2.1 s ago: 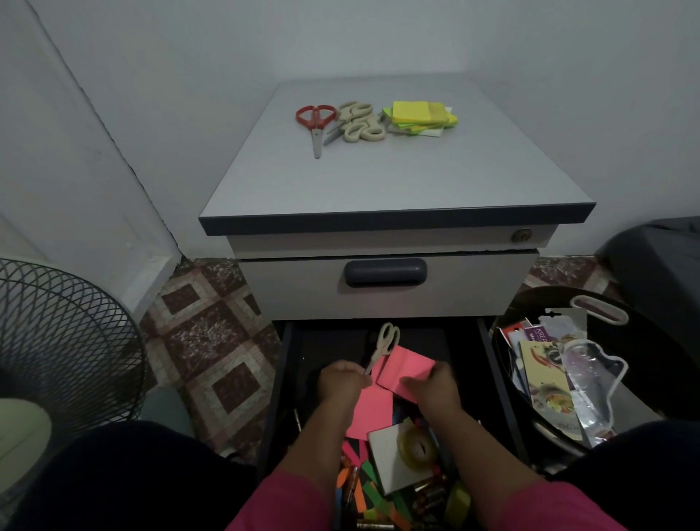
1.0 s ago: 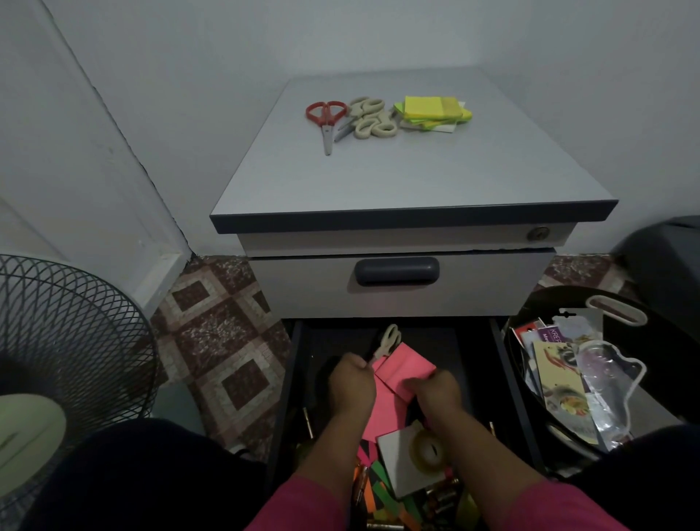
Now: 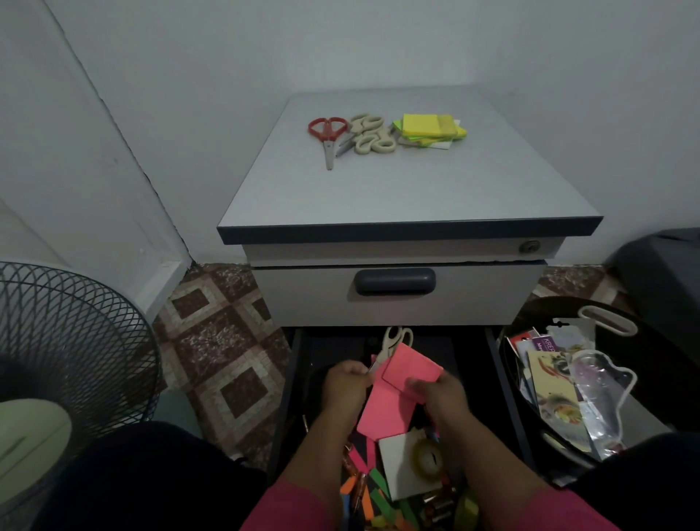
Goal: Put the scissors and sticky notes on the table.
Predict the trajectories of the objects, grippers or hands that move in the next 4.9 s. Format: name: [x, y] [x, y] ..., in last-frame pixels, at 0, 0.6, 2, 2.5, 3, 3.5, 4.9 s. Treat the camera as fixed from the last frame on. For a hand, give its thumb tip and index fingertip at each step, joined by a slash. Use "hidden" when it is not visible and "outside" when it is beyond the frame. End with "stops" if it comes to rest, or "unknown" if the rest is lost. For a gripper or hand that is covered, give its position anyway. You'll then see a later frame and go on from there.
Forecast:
beige-handled scissors: [393, 343] [404, 303] [338, 126] stops
bunch of pink sticky notes: [407, 378] [418, 335] [430, 123] stops
left hand: [370, 380]/[369, 377] [373, 354]/[370, 346] [320, 132]/[325, 150] [320, 135]/[324, 156] [312, 136]/[322, 152] [323, 151]/[332, 171] [336, 494]/[334, 476]
right hand: [407, 386]/[411, 375] [427, 343]/[417, 333] [473, 89]/[457, 116] [466, 108]/[473, 106] [467, 107]/[473, 102] [449, 140]/[445, 137] [428, 447]/[440, 441]

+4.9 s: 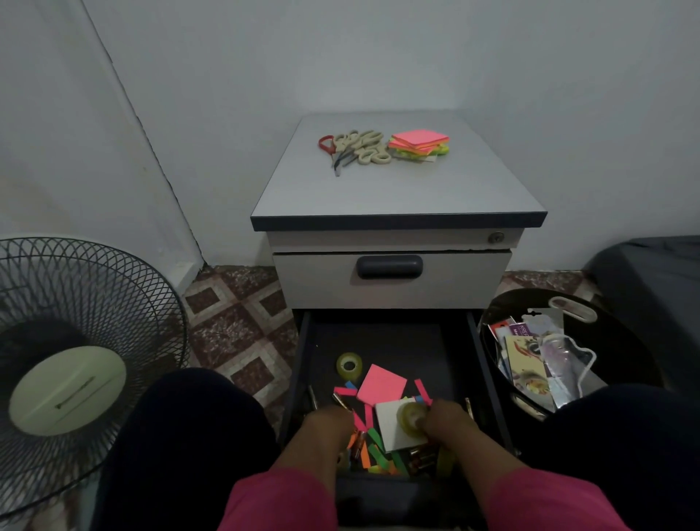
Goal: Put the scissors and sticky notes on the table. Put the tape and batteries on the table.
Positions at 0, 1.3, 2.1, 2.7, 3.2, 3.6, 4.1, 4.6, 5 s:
pink sticky note pad: [382, 386] [382, 386] [406, 404] [410, 406] [411, 407] [416, 400] [433, 321] [450, 171] [439, 117]
white note pad: [396, 426] [396, 426] [396, 426] [396, 426] [396, 426] [417, 432] [418, 339] [413, 176] [407, 130]
yellowish tape roll: [412, 417] [405, 460] [405, 460] [405, 460] [402, 459] [400, 457] [394, 342] [349, 167] [350, 174]
yellowish tape roll: hidden [372, 410] [373, 415] [375, 418] [376, 421] [380, 420] [351, 299] [319, 166] [322, 168]
left hand: [338, 443]/[336, 432] [340, 392]/[339, 388] [340, 393]/[339, 389] [380, 436]/[396, 445] [394, 466]/[398, 449] [385, 449]/[396, 442] [395, 352]/[394, 333] [348, 173]/[343, 165] [348, 171]/[344, 168]
right hand: [416, 408]/[428, 408] [392, 410]/[398, 357] [416, 403]/[421, 400] [421, 413]/[425, 399] [422, 409]/[427, 398] [429, 404]/[430, 397] [443, 330]/[447, 318] [456, 173]/[468, 162] [445, 123]/[441, 115]

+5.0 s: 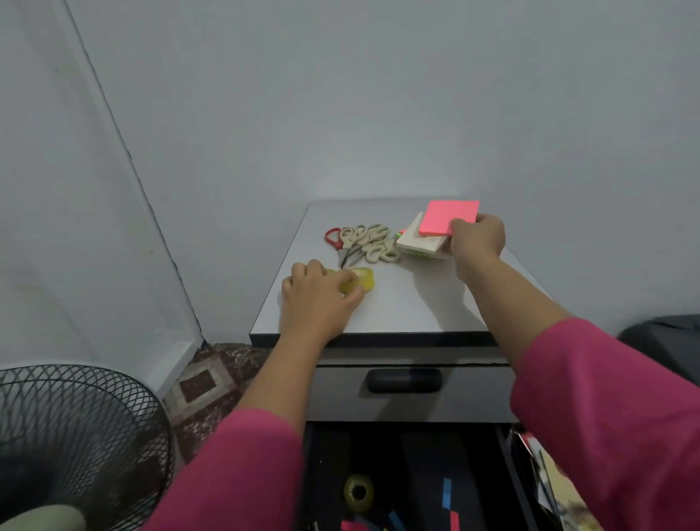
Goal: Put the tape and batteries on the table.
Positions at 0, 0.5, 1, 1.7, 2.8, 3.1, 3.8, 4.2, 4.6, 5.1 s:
pink sticky note pad: [448, 217] [433, 232] stops
yellowish tape roll: [359, 492] [359, 492] [359, 492] [359, 492] [359, 492] [359, 492] [359, 492] [356, 494] [351, 503] [364, 446]
yellowish tape roll: outside outside outside outside hidden hidden outside outside outside [375, 493]
yellowish tape roll: outside outside outside outside outside outside outside outside outside [409, 469]
yellowish tape roll: hidden hidden hidden hidden outside outside outside outside outside [422, 517]
left hand: [357, 279]/[352, 272] [358, 279]/[353, 268] [338, 277]/[336, 254] [326, 282]/[335, 268] outside outside outside/[356, 491] outside/[357, 495] outside/[346, 502] [364, 487]/[365, 454]
right hand: [456, 227]/[452, 218] [454, 233]/[462, 228] [464, 259]/[459, 248] [448, 266]/[438, 263] outside outside outside outside outside [426, 513]/[405, 469]

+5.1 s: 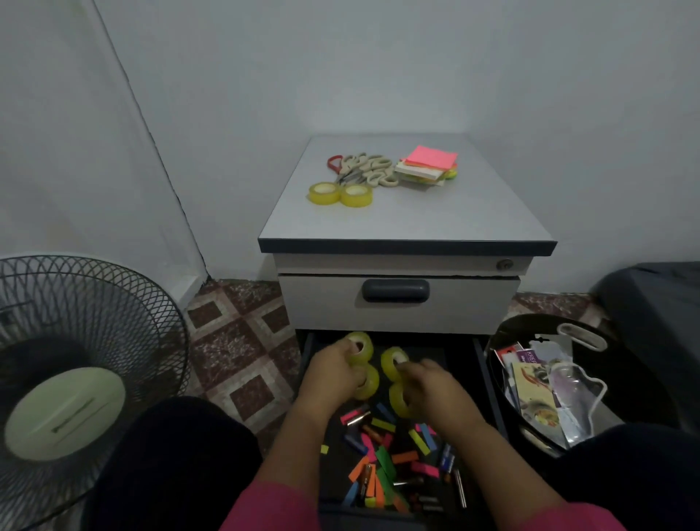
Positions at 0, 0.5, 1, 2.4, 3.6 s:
yellowish tape roll: [358, 347] [337, 198] [328, 197] [329, 190] [330, 189]
yellowish tape roll: [365, 381] [342, 232] [323, 227] hidden hidden
yellowish tape roll: [395, 362] [393, 208] [353, 204] [334, 212] [346, 204]
yellowish tape roll: [404, 399] [401, 247] [366, 229] [335, 229] [342, 220]
left hand: [356, 372]/[358, 350] [335, 224]/[340, 203] [323, 215]/[330, 206] [309, 172]/[318, 188] [310, 170]/[322, 189]
right hand: [407, 393]/[392, 363] [404, 233]/[393, 205] [368, 214]/[364, 209] [338, 196]/[354, 187] [348, 208]/[367, 170]

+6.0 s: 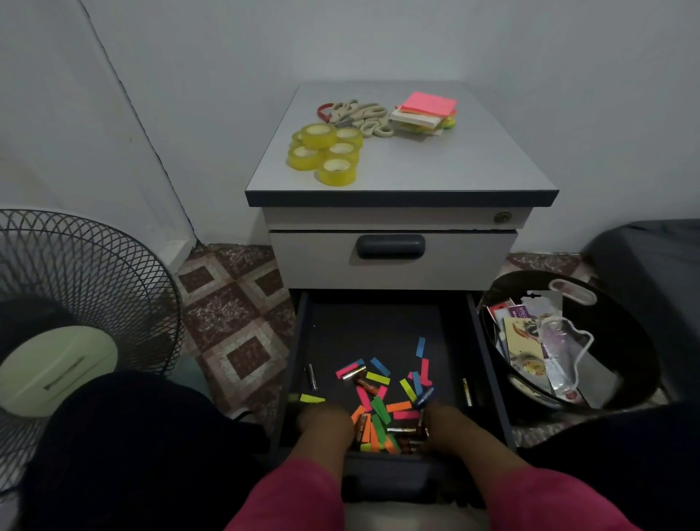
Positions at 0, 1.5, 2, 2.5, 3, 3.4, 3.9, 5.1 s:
blue batteries: hidden [369, 405] [369, 400] [369, 395] [367, 393] [369, 394] [365, 354] [385, 168]
copper-colored batteries: hidden [385, 415] [387, 407] [387, 398] [382, 397] [388, 381] [396, 359] [405, 172]
left hand: [337, 430]/[329, 419] [364, 443]/[353, 418] [357, 400]/[350, 392] [365, 403]/[357, 393] [362, 397]/[356, 390] [364, 400]/[356, 392] [364, 361]/[361, 363] [389, 159]/[390, 158]
right hand: [419, 446]/[418, 413] [390, 437]/[398, 419] [391, 418]/[395, 422] [384, 400]/[387, 408] [379, 394]/[383, 406] [382, 409]/[382, 412] [388, 364]/[395, 379] [407, 172]/[403, 151]

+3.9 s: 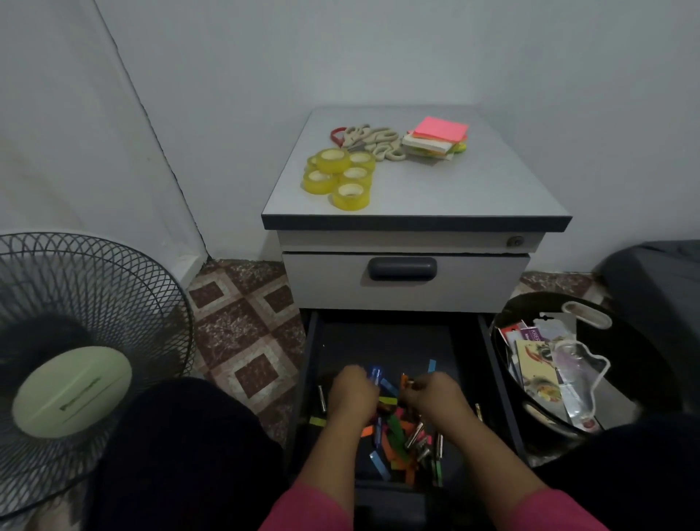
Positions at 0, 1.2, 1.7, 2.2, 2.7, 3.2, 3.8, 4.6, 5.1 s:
blue batteries: [375, 377] [397, 192] [392, 174] [381, 167] stops
copper-colored batteries: [407, 383] [416, 196] [403, 182] [396, 170] stops
left hand: [375, 385]/[372, 387] [402, 186]/[403, 184] [380, 169]/[385, 175] [379, 172]/[382, 178] [380, 175]/[387, 174] [385, 256]/[384, 255] [359, 396]/[367, 384] [370, 384]/[372, 378] [375, 396]/[379, 390]
right hand: [399, 389]/[407, 404] [419, 198]/[415, 178] [402, 178]/[390, 174] [401, 172]/[400, 162] [409, 168]/[403, 159] [425, 265]/[420, 265] [409, 420]/[401, 412] [408, 418]/[403, 414] [404, 424]/[399, 405]

